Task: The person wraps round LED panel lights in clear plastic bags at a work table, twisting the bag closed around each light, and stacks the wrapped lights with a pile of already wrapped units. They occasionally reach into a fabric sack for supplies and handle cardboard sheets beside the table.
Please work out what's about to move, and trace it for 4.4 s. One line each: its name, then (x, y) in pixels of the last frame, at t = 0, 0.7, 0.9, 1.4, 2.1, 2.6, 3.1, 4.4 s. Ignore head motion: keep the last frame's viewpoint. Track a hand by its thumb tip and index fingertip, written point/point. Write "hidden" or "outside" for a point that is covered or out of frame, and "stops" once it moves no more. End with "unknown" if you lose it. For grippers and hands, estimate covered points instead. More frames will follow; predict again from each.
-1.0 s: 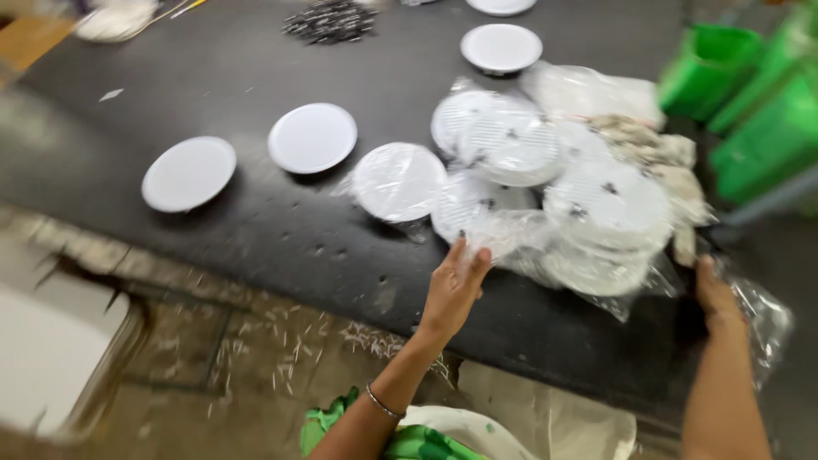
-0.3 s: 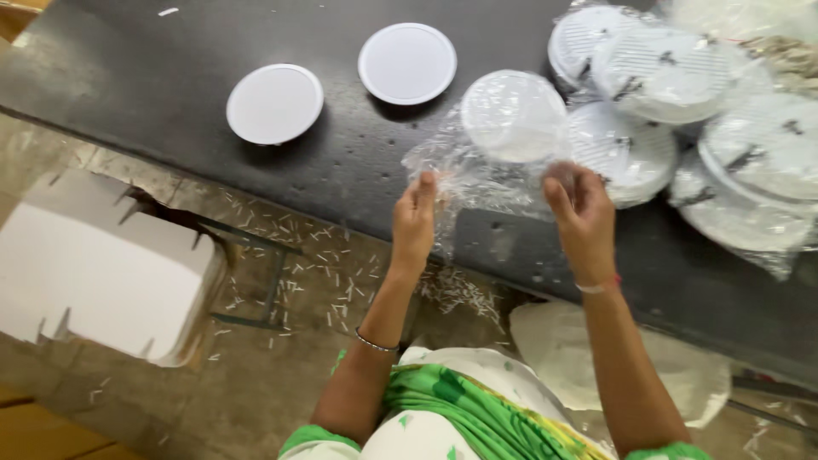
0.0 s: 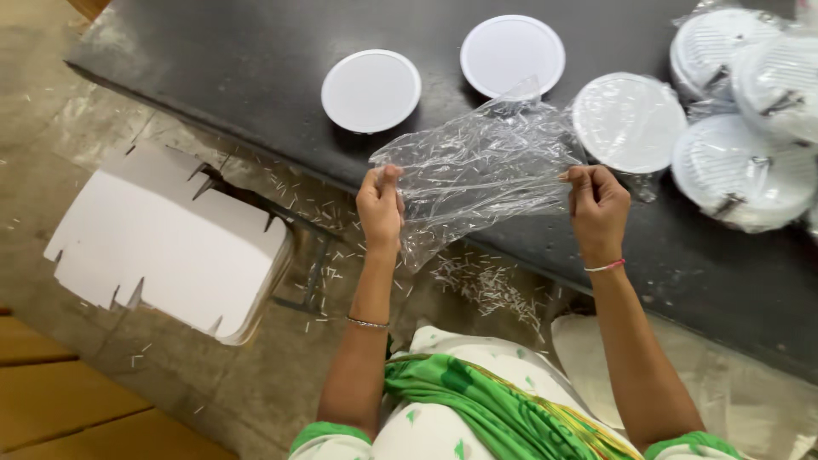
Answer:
clear plastic bag: (473, 172) (462, 196) (512, 216) (516, 202) (465, 193) (477, 199) (459, 174) (477, 163)
round white LED panel light: (513, 56) (513, 56) (513, 56) (513, 56) (513, 56) (513, 56) (509, 59) (570, 288)
left hand: (388, 166)/(401, 176) (396, 169)/(412, 188) (454, 164)/(453, 189) (443, 187)/(442, 181) (392, 163)/(378, 170) (478, 180)/(459, 144) (546, 239)/(521, 171) (532, 203)/(545, 190)
right hand: (576, 165)/(563, 177) (513, 206)/(493, 198) (467, 223)/(448, 199) (469, 204)/(462, 161) (471, 220)/(465, 176) (503, 240)/(501, 185) (560, 105)/(544, 60) (658, 321)/(642, 312)

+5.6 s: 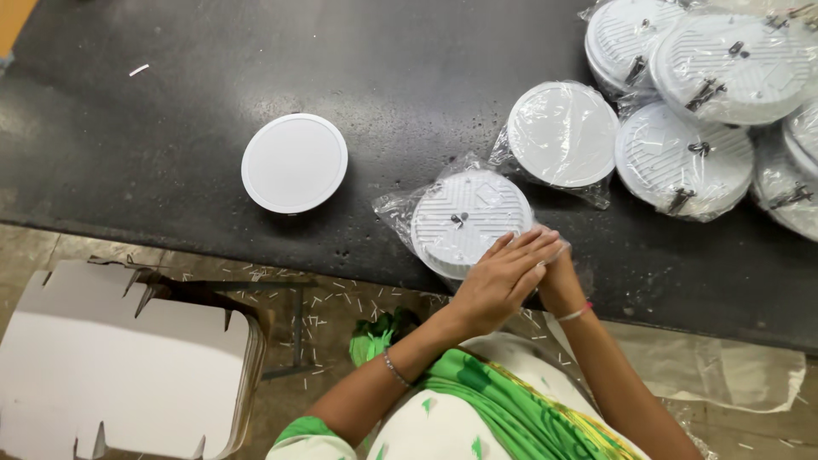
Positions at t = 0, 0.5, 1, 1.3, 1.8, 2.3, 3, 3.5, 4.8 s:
clear plastic bag: (460, 220) (462, 209) (464, 208) (445, 217) (436, 224) (448, 237) (434, 239) (436, 243) hidden
round white LED panel light: (470, 224) (455, 209) (451, 225) (437, 229) (424, 230) (435, 244) (425, 241) (430, 242) hidden
left hand: (539, 270)/(558, 244) (482, 277)/(500, 246) (419, 177)/(422, 181) (407, 163)/(423, 166) (418, 170)/(417, 154) (448, 192)/(437, 161) (423, 189)/(429, 187) (408, 200)/(426, 167) (518, 433)/(537, 414)
right hand: (533, 235)/(518, 232) (514, 222)/(512, 218) (533, 179)/(527, 179) (474, 192)/(460, 190) (448, 203)/(448, 192) (454, 188)/(454, 206) (448, 192)/(445, 203) (438, 215)/(433, 200) outside

